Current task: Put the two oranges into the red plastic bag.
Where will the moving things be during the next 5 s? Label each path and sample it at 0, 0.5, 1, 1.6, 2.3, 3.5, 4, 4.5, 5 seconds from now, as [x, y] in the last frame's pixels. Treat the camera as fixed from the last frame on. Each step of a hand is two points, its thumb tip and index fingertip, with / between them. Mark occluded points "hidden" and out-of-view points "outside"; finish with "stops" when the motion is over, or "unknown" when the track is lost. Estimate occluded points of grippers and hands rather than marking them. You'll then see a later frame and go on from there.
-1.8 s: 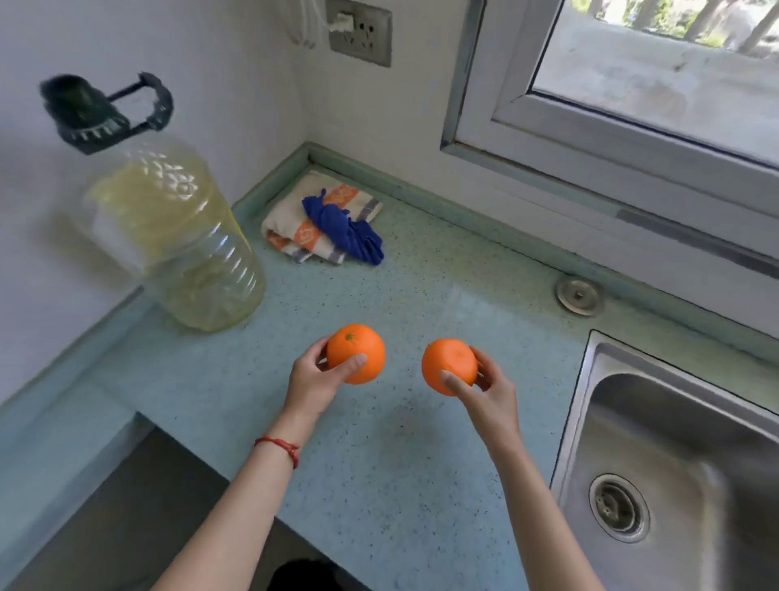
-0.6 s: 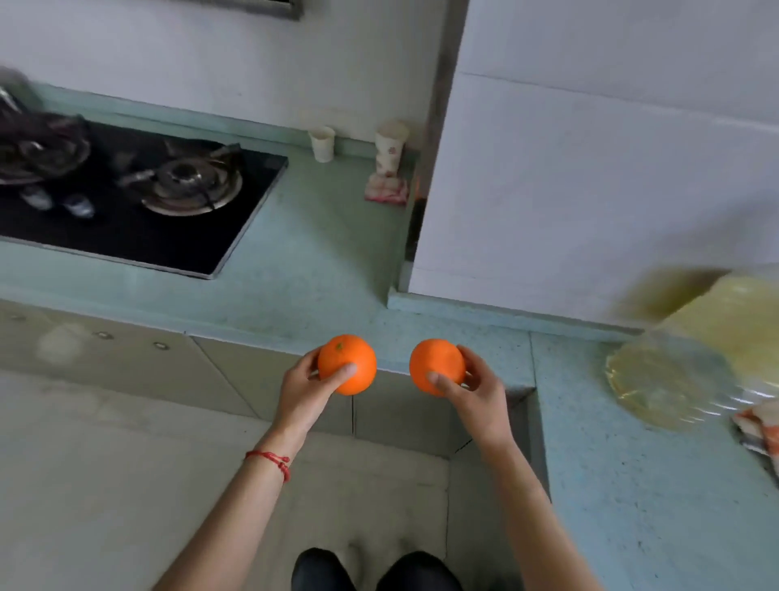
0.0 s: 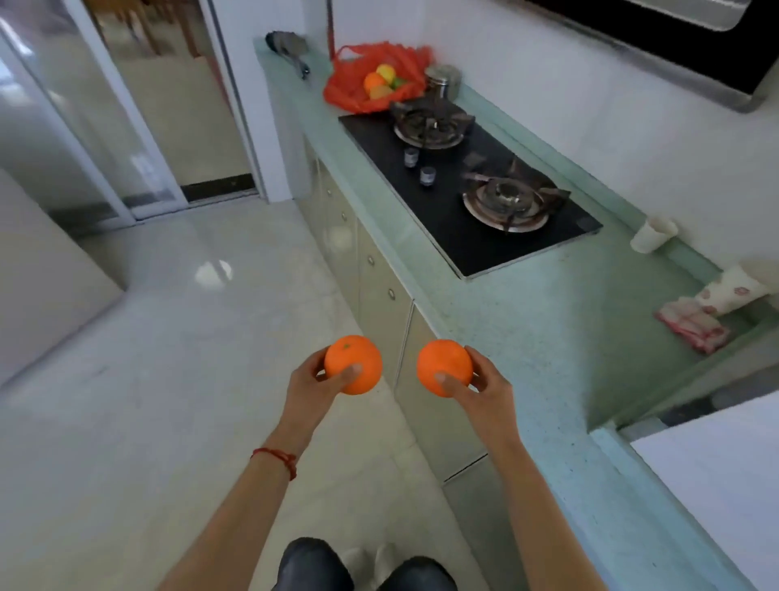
orange: [353, 364] [228, 384] [165, 330] [172, 221] [156, 130] [195, 68] [253, 54] [291, 57] [327, 61]
orange: [444, 367] [330, 352] [255, 297] [239, 196] [210, 116] [237, 72] [282, 71] [308, 83] [346, 81]
left hand: [363, 366]/[342, 346] [233, 380]/[206, 374] [159, 319]/[144, 319] [166, 207]/[154, 211] [153, 116]/[146, 121] [192, 55]/[187, 59] [248, 38]/[256, 55] [285, 42]/[298, 59] [324, 48]/[334, 62]
right hand: [435, 373]/[459, 342] [316, 365]/[336, 328] [236, 301]/[262, 276] [225, 190]/[246, 185] [195, 105]/[219, 112] [228, 65]/[244, 66] [274, 65]/[292, 67] [300, 73]/[319, 82] [338, 69]/[360, 82]

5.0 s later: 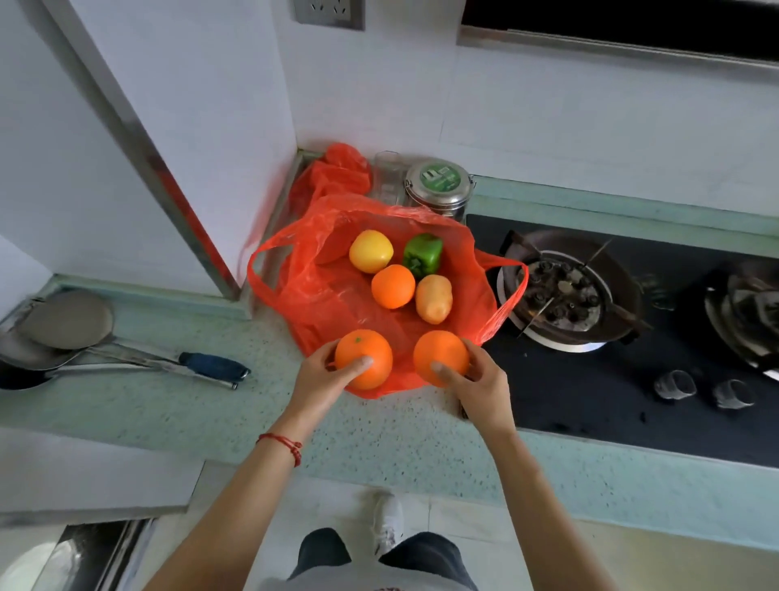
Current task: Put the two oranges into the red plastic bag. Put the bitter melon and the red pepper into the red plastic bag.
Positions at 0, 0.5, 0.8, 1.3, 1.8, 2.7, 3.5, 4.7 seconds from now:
orange: [364, 359] [389, 320] [392, 319] [395, 316] [392, 323] [392, 323] [392, 323] hidden
orange: [441, 358] [438, 332] [440, 328] [439, 329] [440, 335] [440, 335] [440, 335] hidden
left hand: [373, 357]/[362, 340] [403, 313]/[391, 307] [404, 312]/[391, 306] [411, 305]/[394, 306] [406, 308]/[378, 296] [432, 362]/[430, 334] outside outside
right hand: [430, 362]/[457, 336] [428, 329]/[456, 310] [427, 325]/[458, 307] [423, 327]/[461, 308] [437, 328]/[469, 307] [486, 396]/[524, 385] outside unknown

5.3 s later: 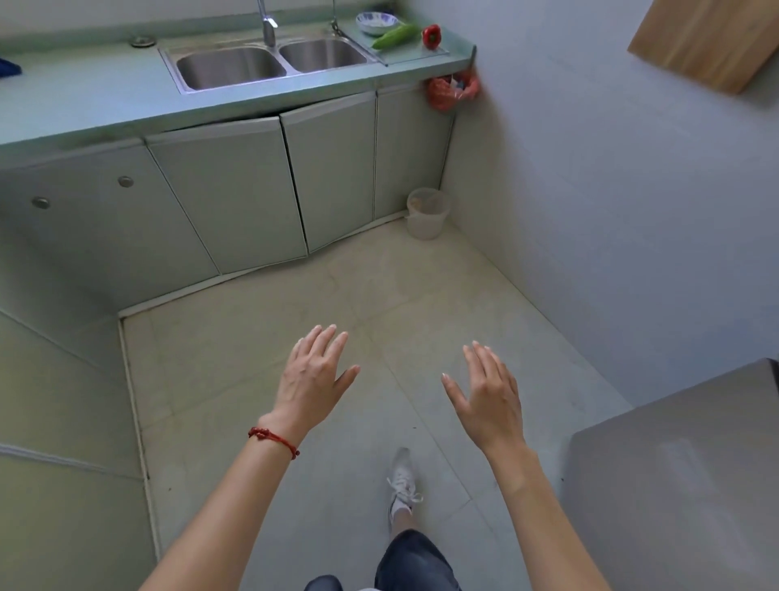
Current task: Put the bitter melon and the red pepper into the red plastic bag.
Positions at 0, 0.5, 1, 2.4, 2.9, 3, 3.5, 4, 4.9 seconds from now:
green bitter melon: [396, 38] [396, 38] [396, 38] [396, 38] [396, 38] [396, 38] [396, 34] [392, 27] [372, 30]
red bell pepper: [431, 37] [431, 37] [431, 37] [431, 37] [431, 37] [431, 37] [431, 37] [430, 37] [405, 27]
left hand: [354, 366]/[337, 347] [403, 222]/[386, 216] [401, 131]/[388, 132] [405, 30]/[396, 28] [402, 27]/[395, 25] [401, 29]/[393, 26] [400, 31]/[395, 36] [396, 23]/[394, 26] [376, 28]/[376, 28]
right hand: [447, 373]/[467, 354] [476, 224]/[488, 220] [455, 137]/[466, 140] [434, 35]/[442, 31] [430, 27]/[439, 26] [431, 27]/[440, 26] [432, 23]/[440, 25] [424, 27]/[433, 35] [405, 18]/[405, 25]

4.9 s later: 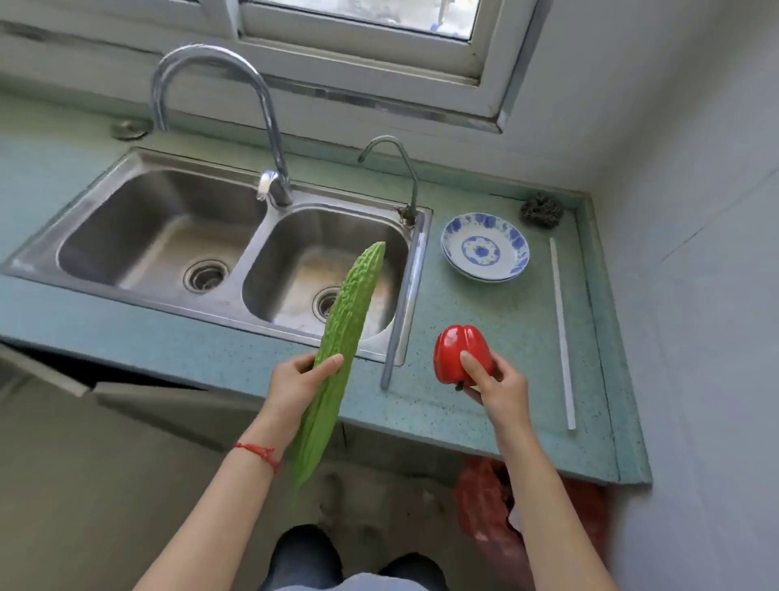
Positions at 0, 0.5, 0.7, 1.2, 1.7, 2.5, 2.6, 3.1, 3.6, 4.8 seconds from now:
green bitter melon: [337, 353] [108, 459] outside outside outside hidden hidden hidden hidden hidden
red bell pepper: [463, 356] [260, 377] [142, 420] outside outside outside outside hidden hidden hidden
left hand: [343, 357]/[343, 360] [109, 455]/[111, 460] outside outside outside unknown
right hand: [459, 354]/[474, 343] [245, 388]/[264, 355] [123, 434]/[141, 397] outside outside outside unknown

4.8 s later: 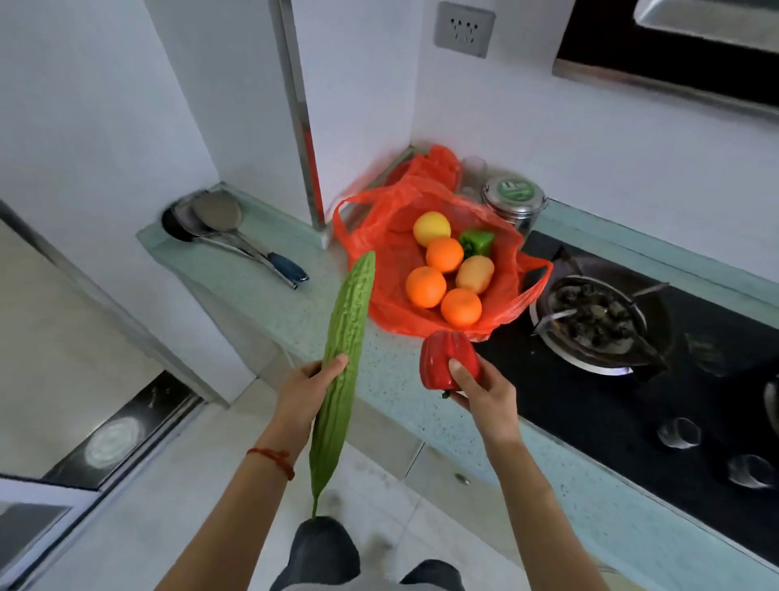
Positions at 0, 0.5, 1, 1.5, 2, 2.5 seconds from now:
green bitter melon: [341, 372] [364, 281] [383, 256] [400, 249] [404, 251] [400, 243]
red bell pepper: [448, 361] [453, 278] [465, 259] [474, 257] [467, 259] [458, 256]
left hand: [347, 356]/[351, 371] [375, 263]/[365, 284] [393, 243]/[389, 253] [411, 237]/[405, 247] [411, 242]/[406, 251] [396, 240]/[394, 239]
right hand: [451, 360]/[457, 347] [453, 278]/[460, 274] [464, 260]/[469, 255] [473, 251]/[482, 258] [463, 250]/[484, 257] [450, 249]/[479, 254]

